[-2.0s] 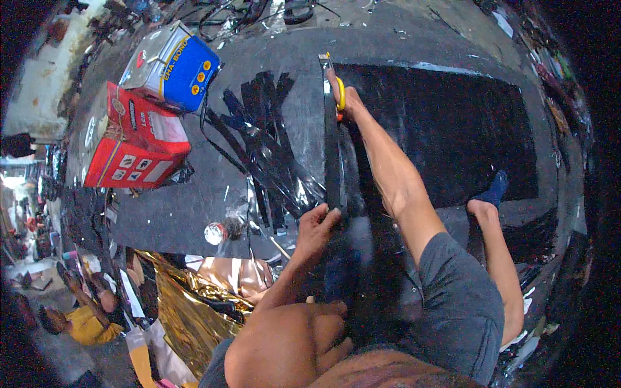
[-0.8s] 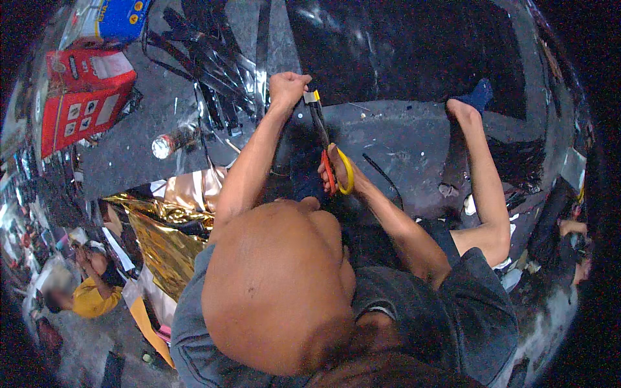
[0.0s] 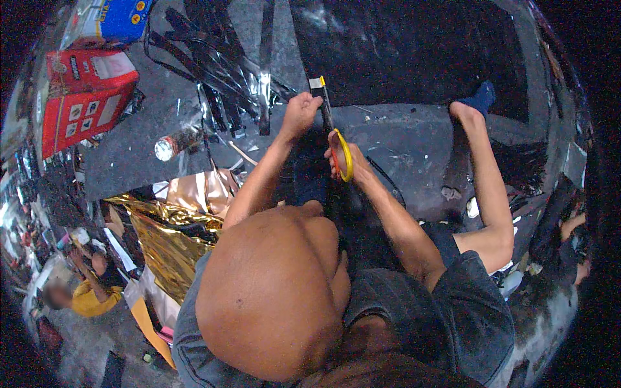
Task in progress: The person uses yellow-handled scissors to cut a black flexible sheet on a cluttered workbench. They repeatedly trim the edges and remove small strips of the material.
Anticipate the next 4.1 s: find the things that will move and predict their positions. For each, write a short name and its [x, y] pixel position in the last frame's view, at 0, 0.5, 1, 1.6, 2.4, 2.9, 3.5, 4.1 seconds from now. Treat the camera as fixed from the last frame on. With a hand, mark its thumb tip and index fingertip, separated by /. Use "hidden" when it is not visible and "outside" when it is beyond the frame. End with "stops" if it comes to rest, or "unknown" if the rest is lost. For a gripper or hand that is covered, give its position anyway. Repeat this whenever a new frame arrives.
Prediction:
yellow and orange scissors: [334, 133] [332, 132] [329, 122] [310, 25] [353, 57] [343, 156] [343, 142] [341, 133]
large glossy black sheet: [411, 47] [410, 44] [409, 43] [410, 26] [416, 33] [418, 53] stops
narrow black strip: hidden hidden hidden [301, 37] [274, 52] stops
left hand: [320, 99]/[313, 109] [319, 98]/[314, 108] [319, 91]/[320, 100] [319, 91]/[321, 101] [315, 94]/[303, 78] [323, 80]/[320, 85] [334, 95]/[328, 102] [331, 101]/[321, 110]
right hand: [327, 137]/[329, 157] [329, 133]/[331, 161] [327, 120]/[328, 150] [305, 17]/[311, 44] [360, 46]/[348, 78] [348, 155]/[338, 179] [346, 138]/[338, 164] [336, 140]/[336, 159]

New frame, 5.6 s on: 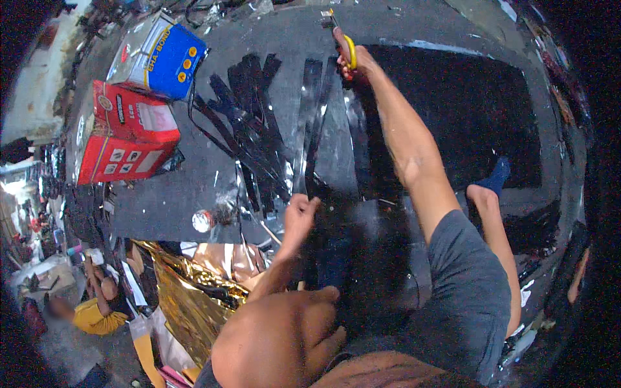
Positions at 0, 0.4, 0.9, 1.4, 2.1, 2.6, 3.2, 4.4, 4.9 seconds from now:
yellow and orange scissors: [342, 42] [392, 154] [378, 231] [355, 235] [357, 224] [355, 220] [350, 164] [383, 174] [370, 222]
large glossy black sheet: [446, 121] [441, 120] [432, 133] [432, 138] [432, 138] [430, 136] [429, 125] [446, 134] [427, 136]
narrow black strip: [318, 126] [313, 143] [313, 143] [313, 143] [313, 143] [313, 143] [313, 143] hidden hidden
narrow black strip: hidden hidden hidden hidden hidden hidden [336, 143] [336, 127] [319, 135]
left hand: [326, 205]/[315, 205] [359, 185]/[345, 176] [340, 168]/[343, 172] [343, 168]/[342, 175] [349, 186]/[344, 193] [349, 187]/[347, 194] [349, 185]/[346, 196] [352, 174]/[341, 169] [327, 159]/[327, 162]
right hand: [344, 39]/[347, 65] [402, 145]/[384, 172] [388, 230]/[369, 252] [362, 236]/[347, 255] [355, 225]/[351, 244] [356, 221]/[351, 244] [350, 158]/[348, 183] [387, 176]/[370, 198] [378, 222]/[360, 245]

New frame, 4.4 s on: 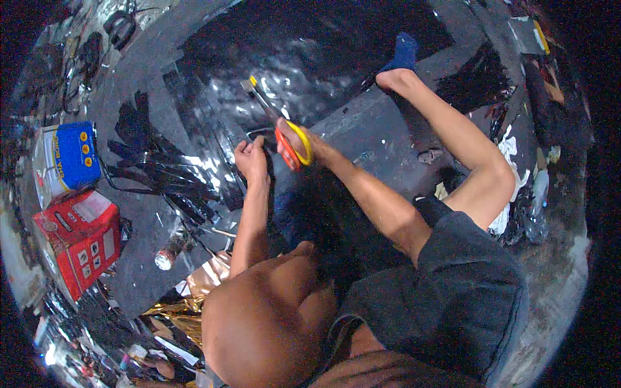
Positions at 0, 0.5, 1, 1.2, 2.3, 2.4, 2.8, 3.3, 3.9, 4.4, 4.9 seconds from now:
yellow and orange scissors: [278, 122] [294, 171] [276, 195] [276, 191] [264, 179] [263, 177] [246, 148] [194, 78] [225, 68] [301, 188] [286, 188]
large glossy black sheet: [315, 48] [299, 62] [295, 63] [297, 61] [289, 60] [287, 56] [290, 48] [279, 44] [287, 47] [302, 62] [305, 61]
narrow black strip: [215, 112] [205, 129] [205, 129] [205, 129] hidden hidden hidden hidden hidden hidden hidden
narrow black strip: hidden hidden hidden hidden hidden hidden [214, 135] [180, 121] [199, 119] [203, 129] [203, 129]
left hand: [259, 139]/[250, 141] [230, 142]/[232, 145] [233, 140]/[235, 148] [234, 137]/[237, 147] [244, 151]/[246, 157] [243, 151]/[246, 157] [242, 148]/[244, 160] [235, 163]/[237, 171] [240, 167]/[222, 160] [243, 135]/[239, 140] [242, 135]/[243, 141]
right hand: [282, 121]/[282, 150] [297, 167]/[302, 196] [282, 188]/[285, 216] [280, 185]/[282, 211] [261, 183]/[276, 204] [259, 181]/[276, 202] [238, 144]/[257, 168] [182, 71]/[199, 78] [218, 56]/[232, 87] [306, 177]/[308, 210] [288, 178]/[291, 210]

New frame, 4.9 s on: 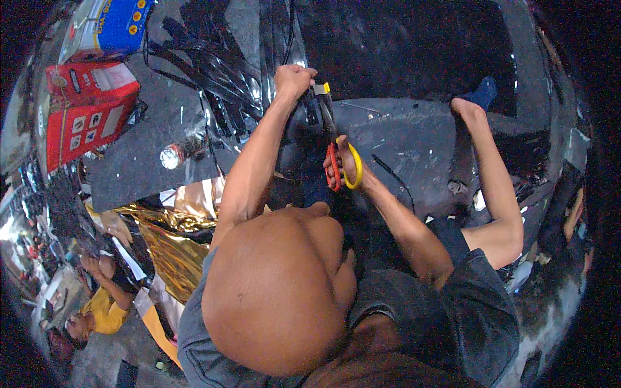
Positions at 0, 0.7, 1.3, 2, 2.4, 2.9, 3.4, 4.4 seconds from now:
yellow and orange scissors: [336, 142] [335, 130] [330, 122] [314, 6] outside [376, 98] [342, 148] [344, 125]
large glossy black sheet: [409, 45] [410, 44] [408, 40] [414, 30] [418, 34] [418, 34] [416, 49] [416, 50]
narrow black strip: hidden hidden hidden [307, 28] [293, 34] [301, 34] hidden hidden
left hand: [314, 72]/[311, 78] [324, 90]/[321, 100] [321, 90]/[320, 99] [320, 92]/[315, 102] [292, 122]/[281, 118] [329, 85]/[313, 77] [323, 76]/[322, 80] [332, 89]/[330, 95]
right hand: [346, 134]/[327, 165] [331, 131]/[329, 154] [329, 119]/[330, 148] outside/[312, 16] outside [387, 91]/[367, 121] [352, 144]/[334, 170] [344, 125]/[339, 151]

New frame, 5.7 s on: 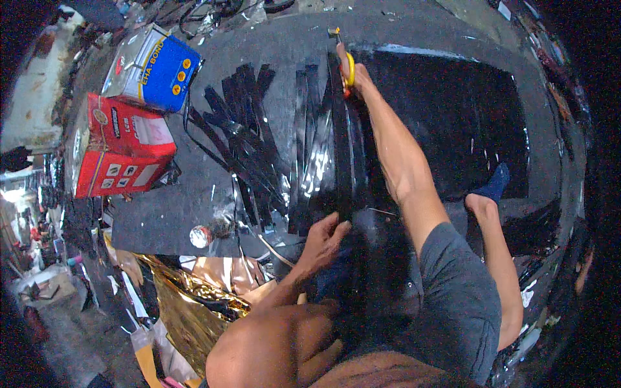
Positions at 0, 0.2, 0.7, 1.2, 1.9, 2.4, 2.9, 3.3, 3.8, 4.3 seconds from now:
yellow and orange scissors: [343, 60] [360, 60] [393, 239] [366, 248] [371, 231] [371, 228] [369, 167] [358, 93] [396, 86] [419, 207]
large glossy black sheet: [441, 124] [445, 127] [447, 137] [435, 153] [438, 153] [439, 153] [441, 141] [444, 131] [448, 134] [448, 134]
narrow black strip: [342, 136] [328, 137] [328, 137] hidden hidden hidden hidden hidden hidden hidden
narrow black strip: hidden hidden hidden hidden hidden hidden [359, 154] [357, 137] [341, 129] [340, 139]
left hand: [344, 220]/[334, 227] [319, 218]/[304, 206] [365, 181]/[359, 180] [358, 178]/[357, 182] [364, 194]/[360, 203] [366, 194]/[362, 204] [368, 196]/[360, 208] [365, 208]/[356, 216] [344, 188]/[333, 171] [353, 107]/[352, 106]
right hand: [342, 50]/[345, 75] [357, 52]/[359, 81] [402, 238]/[382, 260] [374, 249]/[357, 266] [364, 237]/[363, 252] [371, 231]/[368, 252] [369, 158]/[365, 181] [357, 83]/[359, 101] [399, 74]/[387, 104] [443, 211]/[403, 227]

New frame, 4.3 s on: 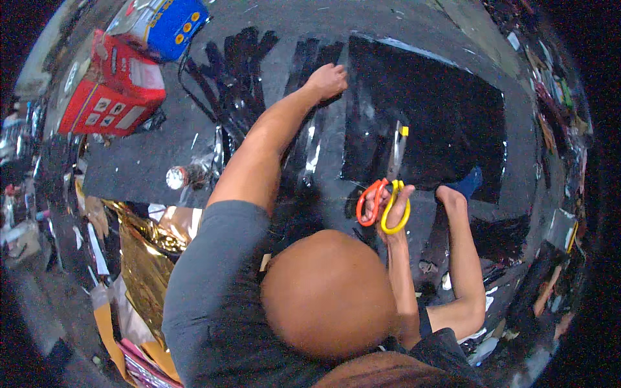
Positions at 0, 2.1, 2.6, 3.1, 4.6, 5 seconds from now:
yellow and orange scissors: [391, 181] [397, 188] [389, 183] [383, 187] [316, 206] [317, 198]
large glossy black sheet: [423, 116] [423, 116] [429, 127] [421, 131] [391, 128] [393, 128]
bunch of black strips: [306, 112] [270, 109] [249, 102] stops
left hand: [340, 85]/[340, 84] [300, 119]/[295, 100] [354, 101]/[327, 95] [343, 97]/[334, 100] [315, 135]/[309, 143] [320, 149]/[305, 160]
right hand: [415, 188]/[374, 198] [409, 189]/[378, 198] [397, 184]/[369, 197] [387, 187]/[364, 201] [325, 204]/[303, 228] [320, 197]/[307, 219]

